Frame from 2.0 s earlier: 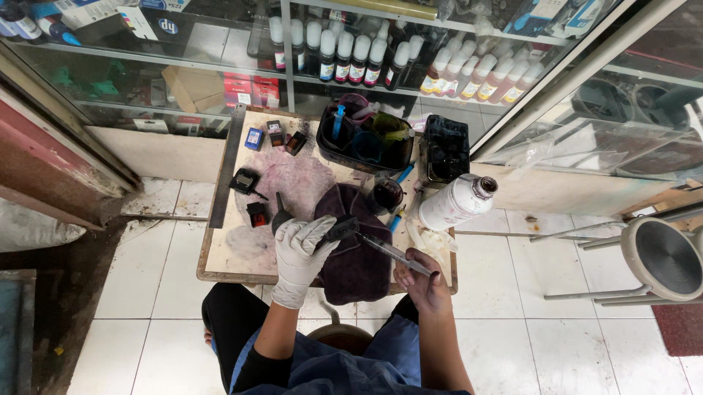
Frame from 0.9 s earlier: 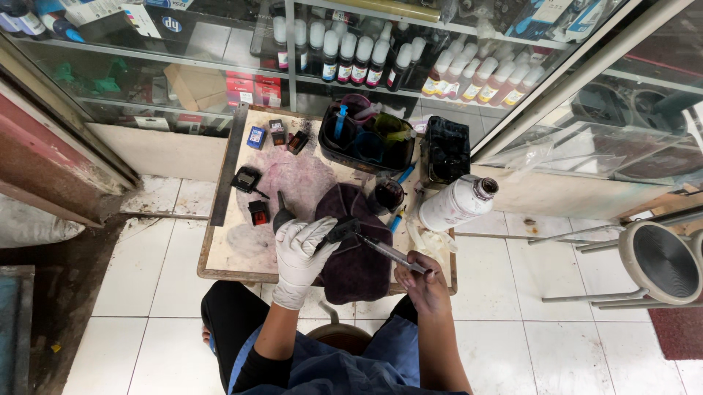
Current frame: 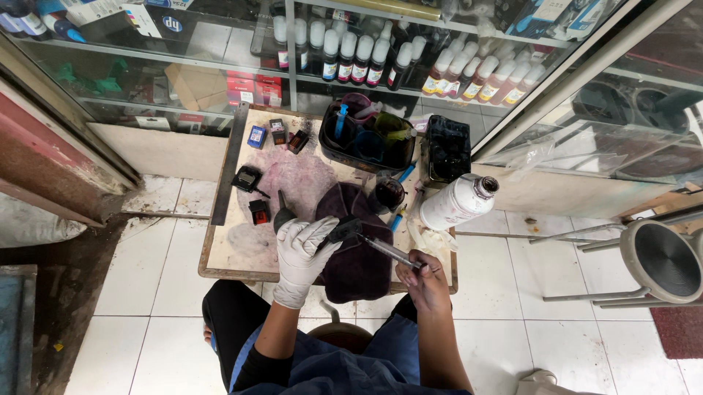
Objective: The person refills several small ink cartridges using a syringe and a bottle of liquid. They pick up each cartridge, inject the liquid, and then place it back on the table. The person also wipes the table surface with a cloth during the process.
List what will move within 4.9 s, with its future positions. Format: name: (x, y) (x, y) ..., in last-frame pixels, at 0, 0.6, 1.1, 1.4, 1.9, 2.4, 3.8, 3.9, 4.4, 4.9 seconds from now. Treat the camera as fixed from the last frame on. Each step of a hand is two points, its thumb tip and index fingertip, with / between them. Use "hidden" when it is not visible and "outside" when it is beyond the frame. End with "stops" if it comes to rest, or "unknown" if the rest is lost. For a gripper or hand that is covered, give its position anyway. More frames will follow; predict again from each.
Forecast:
black ink cartridge: (344, 229) (334, 230) (313, 187) (305, 161) (299, 171) stops
clear syringe with needle: (394, 253) (404, 244) (414, 235) (415, 239) (422, 248) (406, 255) (398, 218) (399, 216) (402, 207) (417, 195)
black plastic printhead cartridge: (247, 178) (247, 178) (247, 178) (247, 178) (247, 178) (247, 178) (249, 175) (250, 170) (289, 166) (310, 188)
left hand: (343, 243)/(337, 228) (346, 242)/(331, 228) (315, 202)/(303, 193) (308, 173)/(299, 166) (303, 177)/(286, 163) (277, 251)/(259, 238) (262, 194)/(236, 183) (266, 188)/(237, 178) (283, 176)/(283, 168) (303, 195)/(306, 189)
right hand: (425, 271)/(410, 265) (441, 261)/(421, 253) (440, 246)/(430, 242) (442, 250)/(431, 245) (442, 256)/(429, 253) (429, 261)/(417, 265) (425, 224)/(411, 220) (426, 222)/(412, 219) (427, 216)/(415, 212) (439, 209)/(431, 203)

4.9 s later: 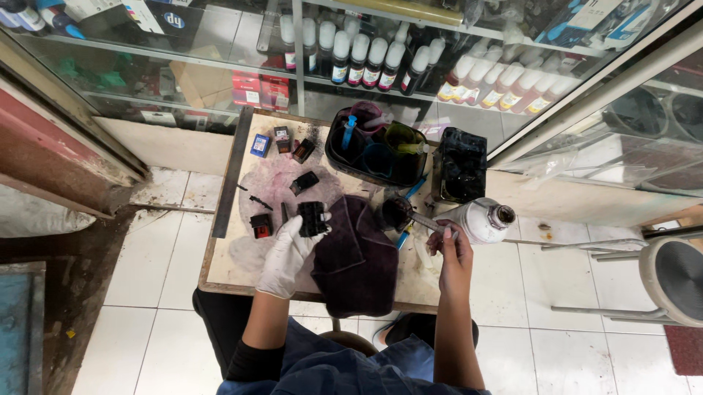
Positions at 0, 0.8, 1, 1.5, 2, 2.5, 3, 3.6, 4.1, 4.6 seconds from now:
clear syringe with needle: (426, 222) (336, 218) stops
black plastic printhead cartridge: (312, 218) (288, 239) (263, 234) (247, 243) (289, 242) (324, 252) (331, 253) (324, 261) (335, 274) (341, 277)
dark rubber air blower bulb: (290, 243) (290, 243) (290, 243) (290, 241) (369, 229) (384, 230) (376, 239) (385, 261) (388, 262) (409, 289)
left hand: (305, 220)/(308, 213) (293, 243)/(289, 235) (266, 238)/(265, 233) (247, 242)/(243, 244) (288, 241)/(290, 233) (314, 248)/(321, 243) (321, 244)/(327, 244) (307, 259)/(321, 253) (323, 267)/(339, 264) (327, 273)/(342, 258)
right hand: (450, 237)/(441, 229) (368, 253)/(370, 238) (339, 256)/(335, 245) (298, 263)/(280, 247) (390, 224)/(383, 212) (396, 227)/(401, 219) (387, 244)/(387, 233) (385, 258)/(396, 259) (399, 270)/(401, 262) (425, 287)/(432, 287)

